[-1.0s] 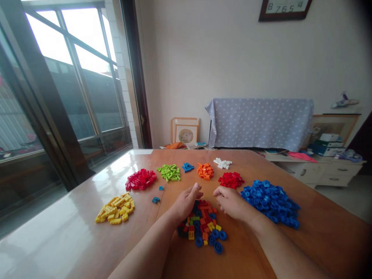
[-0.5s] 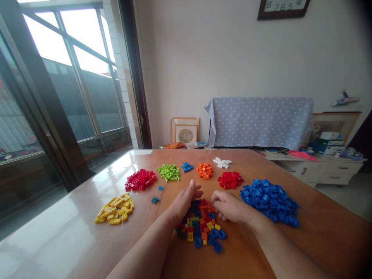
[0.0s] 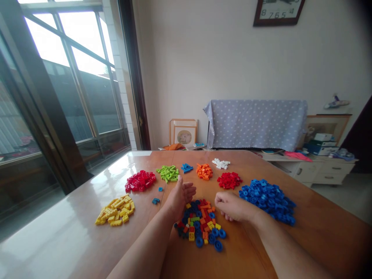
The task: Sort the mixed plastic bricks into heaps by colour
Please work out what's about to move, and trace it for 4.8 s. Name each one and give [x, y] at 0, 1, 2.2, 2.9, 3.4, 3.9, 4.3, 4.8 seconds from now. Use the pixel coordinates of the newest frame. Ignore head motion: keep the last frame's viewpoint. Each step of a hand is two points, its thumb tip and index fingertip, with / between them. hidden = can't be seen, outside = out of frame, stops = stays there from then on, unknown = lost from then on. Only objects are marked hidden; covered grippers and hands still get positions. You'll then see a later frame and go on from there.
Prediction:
yellow brick: [188, 205] [188, 205] [184, 188] hidden hidden hidden hidden hidden
left hand: [181, 178]/[194, 185] [186, 209]/[191, 202] [186, 189]/[184, 189] [110, 208]/[113, 205] [160, 202]/[163, 199] [205, 226]/[207, 220] [206, 221]/[206, 220] [202, 208]/[203, 207]
right hand: [220, 206]/[219, 208] [216, 209]/[216, 211] [216, 204]/[216, 205] [215, 204]/[217, 205] [218, 208]/[219, 208] [222, 223]/[220, 219] [219, 219]/[219, 216] [218, 213]/[220, 214]

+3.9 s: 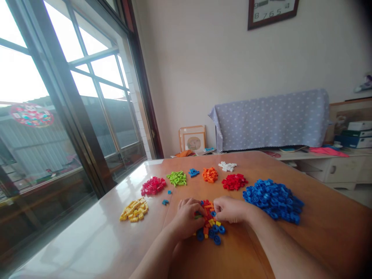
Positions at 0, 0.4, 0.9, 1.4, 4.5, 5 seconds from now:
small light blue brick: hidden hidden [196, 202] hidden hidden [200, 173]
left hand: [204, 221]/[206, 216] [205, 217]/[205, 217] [201, 206]/[202, 205] [204, 187]/[203, 187] [205, 183]/[203, 182] [205, 182]/[203, 178]
right hand: [221, 220]/[220, 217] [218, 216]/[219, 214] [218, 211]/[220, 212] [220, 209]/[219, 208] unknown

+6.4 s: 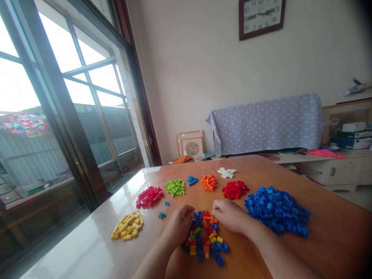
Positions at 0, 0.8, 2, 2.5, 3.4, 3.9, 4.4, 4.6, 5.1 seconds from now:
small red brick: hidden hidden [212, 219] [237, 197] hidden hidden hidden hidden hidden
left hand: [192, 214]/[195, 213] [186, 218]/[192, 215] [190, 221]/[194, 218] [190, 220]/[193, 218] [191, 221]/[195, 219] [198, 225]/[199, 221] [195, 223]/[199, 218] [193, 217]/[197, 216] [193, 219]/[197, 216]
right hand: [216, 212]/[217, 215] [216, 224]/[221, 225] [213, 223]/[219, 222] [241, 202]/[237, 199] [225, 202]/[223, 203] [207, 213]/[207, 217] [207, 222]/[204, 222] [204, 226]/[203, 224] [204, 225]/[204, 221]

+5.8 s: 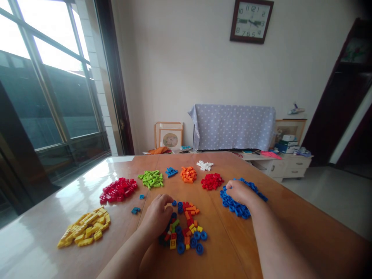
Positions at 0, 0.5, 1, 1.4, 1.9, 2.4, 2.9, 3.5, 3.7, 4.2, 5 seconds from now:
small orange brick: [197, 212] [197, 212] [197, 212] [196, 209] [199, 206] [197, 201] [190, 188] [185, 183] hidden hidden hidden
left hand: [168, 208]/[173, 204] [160, 206]/[166, 201] [165, 211]/[170, 209] [167, 212]/[171, 211] [167, 211]/[171, 210] [168, 210]/[172, 210] stops
right hand: [228, 192]/[228, 194] [212, 196]/[209, 197] [201, 213]/[197, 207] [200, 211]/[196, 208] [203, 208]/[198, 205] [199, 203]/[197, 201] [192, 194]/[190, 191] [188, 186]/[186, 184] [187, 185]/[186, 183] [195, 197]/[192, 196] [198, 207]/[197, 203]

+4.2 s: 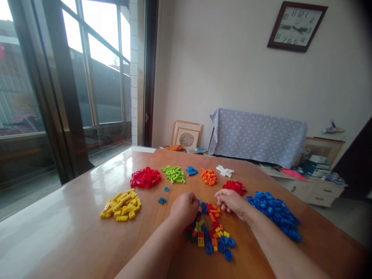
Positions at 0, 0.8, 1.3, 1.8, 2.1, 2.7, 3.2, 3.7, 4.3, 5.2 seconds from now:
small orange brick: [219, 209] [221, 206] [220, 206] [217, 197] [211, 188] [209, 186] hidden hidden hidden hidden
left hand: [194, 204]/[196, 205] [194, 204]/[197, 203] [193, 202]/[196, 200] stops
right hand: [220, 200]/[216, 198] [223, 210]/[222, 206] [224, 203]/[221, 201] [218, 199]/[217, 198] [213, 190]/[213, 187] [214, 189]/[213, 184] [212, 187]/[212, 184] [214, 192]/[212, 189] [216, 208]/[213, 206] [220, 210]/[220, 207]

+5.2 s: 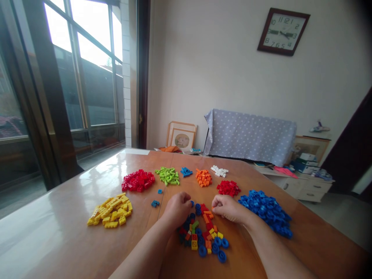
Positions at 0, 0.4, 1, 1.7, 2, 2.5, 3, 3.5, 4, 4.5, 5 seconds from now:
small orange brick: [213, 208] [204, 190] [203, 187] hidden hidden hidden hidden hidden hidden hidden hidden
long orange brick: hidden hidden [206, 213] [208, 213] [207, 213] [207, 206] [211, 198] [205, 187] stops
small orange brick: hidden hidden hidden hidden hidden hidden [211, 216] [211, 216] [211, 216] [211, 210] [209, 185]
right hand: [214, 211]/[214, 208] [209, 192]/[210, 188] [206, 188]/[207, 184] [213, 212]/[213, 212] [213, 213]/[211, 214] [214, 207]/[213, 208] [216, 198]/[214, 196] [213, 195]/[210, 190] [216, 211]/[213, 210] [214, 210]/[212, 206] [215, 196]/[212, 188]

